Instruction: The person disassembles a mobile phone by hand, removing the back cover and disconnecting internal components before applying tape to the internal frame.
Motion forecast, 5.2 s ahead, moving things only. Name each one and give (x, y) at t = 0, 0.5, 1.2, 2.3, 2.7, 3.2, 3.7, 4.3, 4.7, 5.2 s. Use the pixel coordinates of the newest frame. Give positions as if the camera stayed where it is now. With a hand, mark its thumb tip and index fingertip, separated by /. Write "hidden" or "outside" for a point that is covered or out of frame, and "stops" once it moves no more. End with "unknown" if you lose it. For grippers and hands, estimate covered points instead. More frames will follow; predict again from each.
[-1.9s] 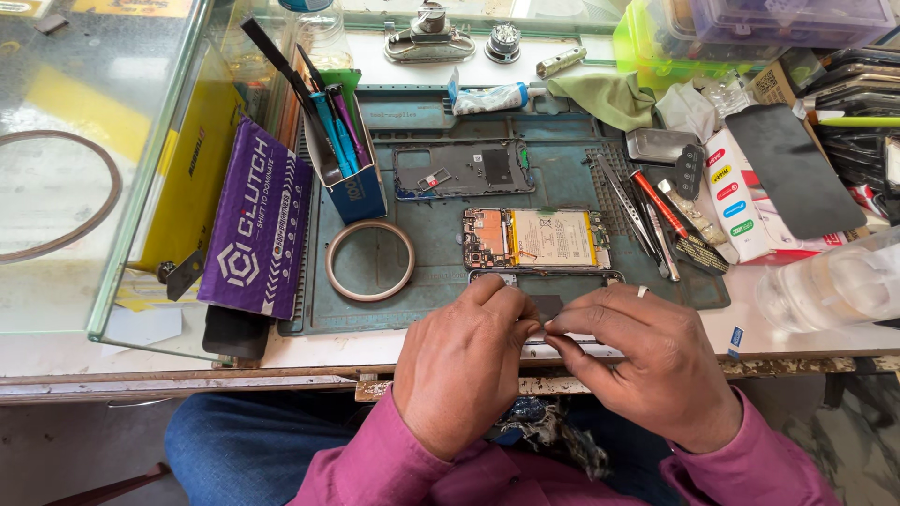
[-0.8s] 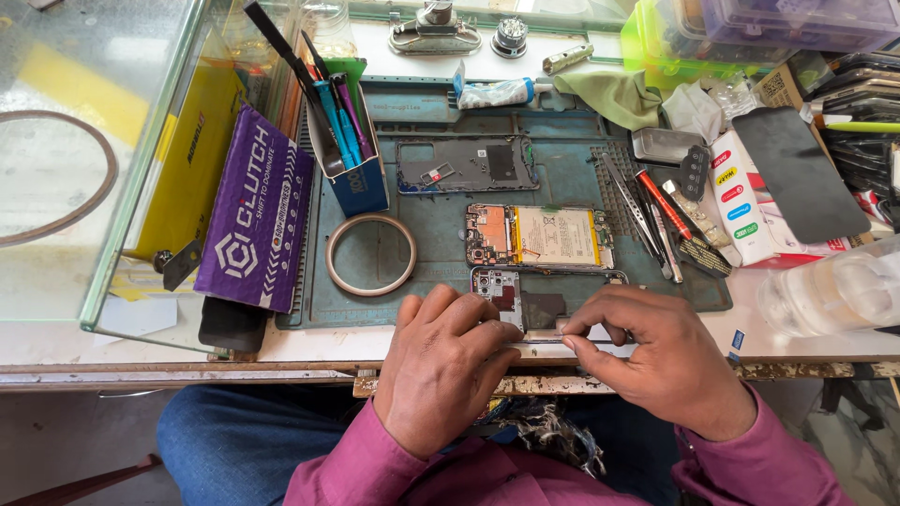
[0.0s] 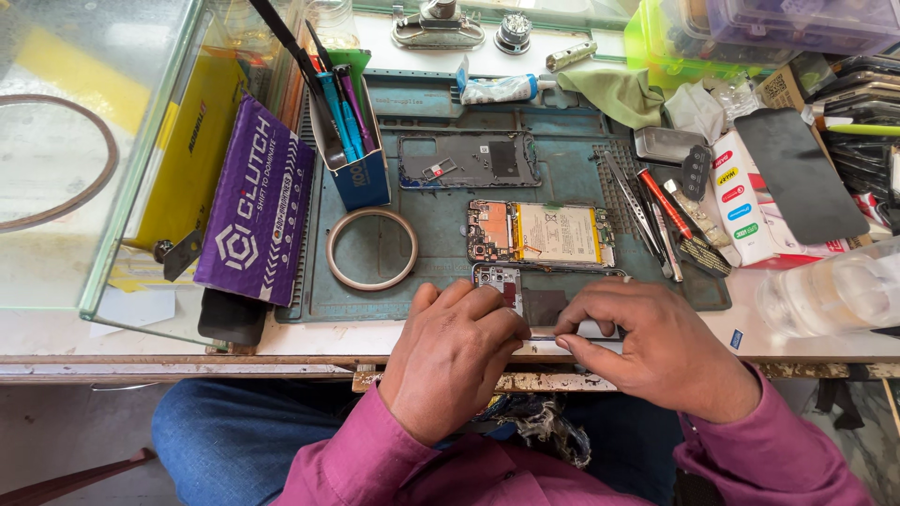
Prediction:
right hand: (566, 345)/(569, 331) (566, 348)/(566, 333) (559, 347)/(559, 337) (561, 364)/(557, 342) (550, 364)/(552, 335) (544, 359)/(553, 324) (550, 353)/(558, 325) (556, 358)/(553, 327) (561, 361)/(555, 339) (561, 349)/(561, 333)

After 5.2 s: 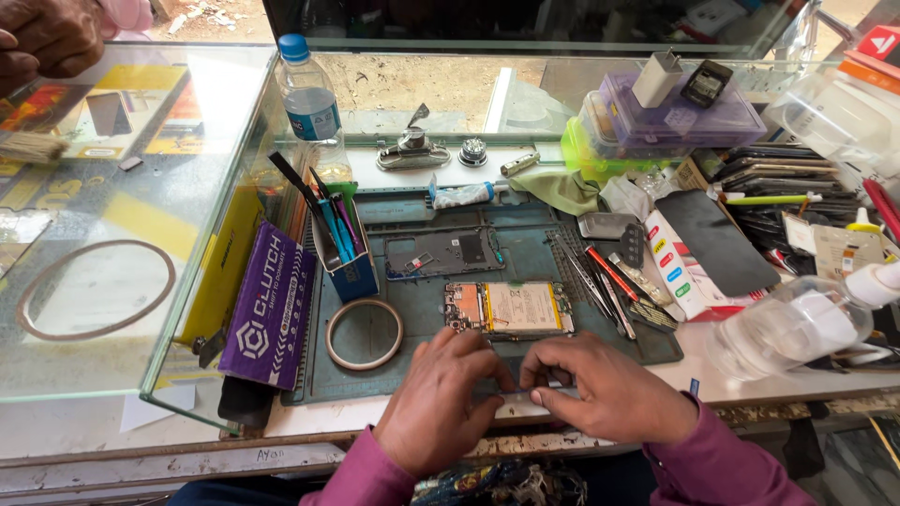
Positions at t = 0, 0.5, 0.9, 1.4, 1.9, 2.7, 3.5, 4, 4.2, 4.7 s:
phone mid-frame housing: (515, 368) (516, 368) (514, 368) (514, 369) (516, 370) (522, 370) (525, 360) (526, 364) (525, 363) (529, 357)
chipped wooden drawer: (766, 410) (766, 410) (766, 410) (766, 410) (766, 410) (766, 410) (782, 407) (772, 411) (775, 412) (821, 454)
left hand: (492, 407)/(496, 390) (503, 395)/(501, 377) (502, 392)/(502, 375) (504, 399)/(510, 382) (504, 407)/(518, 389) (487, 419)/(507, 398) (489, 406)/(490, 391) (488, 406)/(487, 394) (487, 403)/(485, 394) (486, 394)/(486, 381)
right hand: (535, 398)/(534, 383) (537, 394)/(537, 375) (530, 392)/(532, 369) (531, 395)/(535, 383) (535, 401)/(543, 388) (541, 410)/(544, 395) (779, 426)/(794, 436) (805, 426)/(802, 423) (839, 425)/(799, 411) outside/(817, 451)

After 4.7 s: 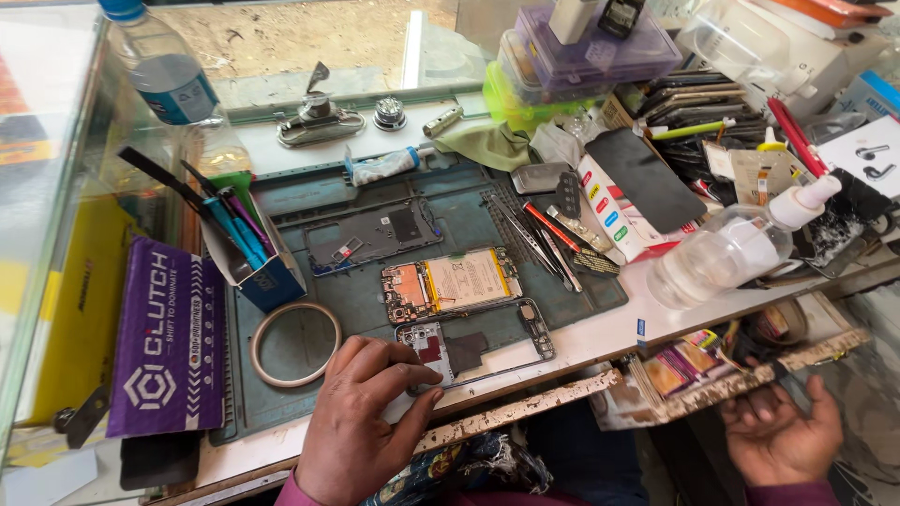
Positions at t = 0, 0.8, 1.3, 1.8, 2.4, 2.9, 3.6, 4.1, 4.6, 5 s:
cream masking tape roll: hidden (757, 348) hidden hidden (711, 434) (689, 418) (466, 445) (432, 476) (439, 485) (436, 486)
chipped wooden drawer: (752, 377) (744, 404) (744, 404) (744, 404) (734, 384) (691, 349) stops
left hand: (433, 395)/(432, 381) (428, 389)/(425, 376) (432, 391)/(429, 381) (430, 391)/(424, 380) (437, 393)/(432, 384) (454, 404)/(444, 393) (487, 491)/(469, 469) (381, 409)/(417, 438) (413, 413)/(424, 441) (405, 410)/(420, 445)
right hand: (820, 378)/(748, 371) (754, 328)/(750, 317) (730, 338)/(741, 333) (802, 383)/(805, 371) (711, 385)/(714, 363) (680, 378)/(667, 363) (503, 460)/(492, 407) (503, 504)/(503, 452) outside/(520, 498) outside/(521, 494)

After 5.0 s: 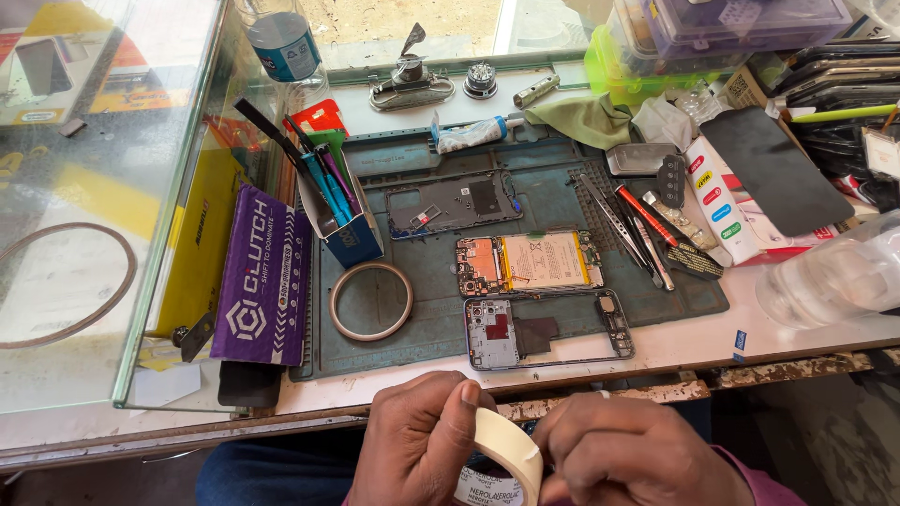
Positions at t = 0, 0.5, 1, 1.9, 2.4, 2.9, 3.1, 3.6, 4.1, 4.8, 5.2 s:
cream masking tape roll: (495, 464) (493, 498) (509, 477) (484, 486) (491, 480) (502, 495) (492, 478) (366, 415) (350, 302) stops
short strip of masking tape: hidden hidden hidden outside outside outside outside (665, 406) (741, 350) (712, 350) (698, 365)
left hand: (470, 384)/(482, 421) (492, 452)/(472, 480) (489, 504)/outside outside (505, 495)/outside (508, 502)/outside (468, 471)/(466, 482) (400, 446)/(389, 436) (389, 338)/(377, 319) (385, 359)/(368, 324) (389, 368)/(373, 339)
right hand: (555, 500)/(584, 489) outside/(545, 504) (567, 479)/(578, 475) outside/(571, 490) (565, 490)/(583, 476) outside/(597, 505) outside (667, 405)/(685, 392) (734, 350)/(769, 356) (698, 359)/(726, 363) (723, 362)/(771, 372)

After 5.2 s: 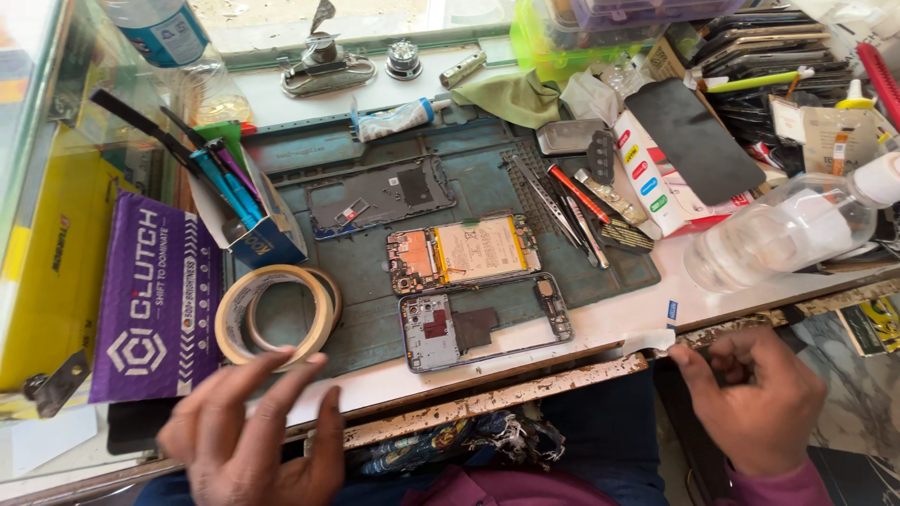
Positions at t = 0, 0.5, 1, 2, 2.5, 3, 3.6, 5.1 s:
phone mid-frame housing: (485, 322) (489, 324) (487, 324) (491, 327) (511, 310) (510, 302) (499, 321) (483, 329)
left hand: (331, 386)/(309, 358) (448, 395)/(447, 354) (454, 386)/(461, 353) (465, 371)/(476, 353) (466, 345)/(478, 328) (463, 329)/(476, 311) (450, 367)/(479, 345) (460, 382)/(457, 361)
right hand: (674, 343)/(718, 351) (523, 378)/(521, 356) (520, 370)/(517, 350) (510, 362)/(507, 340) (495, 364)/(486, 346) (496, 369)/(502, 348) (548, 311)/(544, 303) (501, 357)/(517, 339)

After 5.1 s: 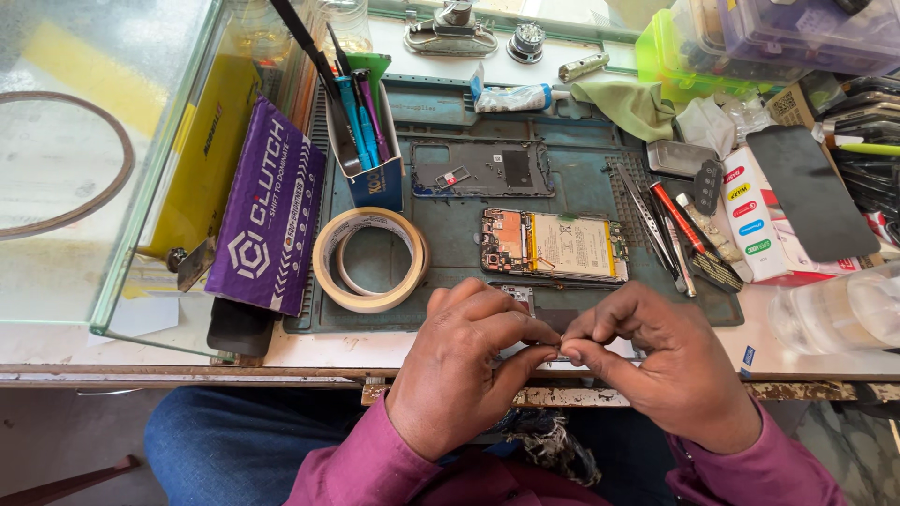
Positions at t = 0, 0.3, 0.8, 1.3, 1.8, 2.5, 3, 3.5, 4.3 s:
left hand: (546, 361)/(548, 341) (547, 349)/(551, 336) (549, 358)/(553, 343) (535, 386)/(530, 353) (534, 374)/(531, 356) (542, 369)/(538, 356) (543, 367)/(537, 354) (544, 365)/(535, 355) (535, 365)/(536, 351)
right hand: (579, 348)/(603, 335) (583, 354)/(587, 334) (577, 361)/(581, 340) (580, 354)/(572, 340) (566, 352)/(557, 343) (567, 354)/(559, 345) (568, 357)/(558, 344) (572, 355)/(557, 349) (574, 368)/(562, 349)

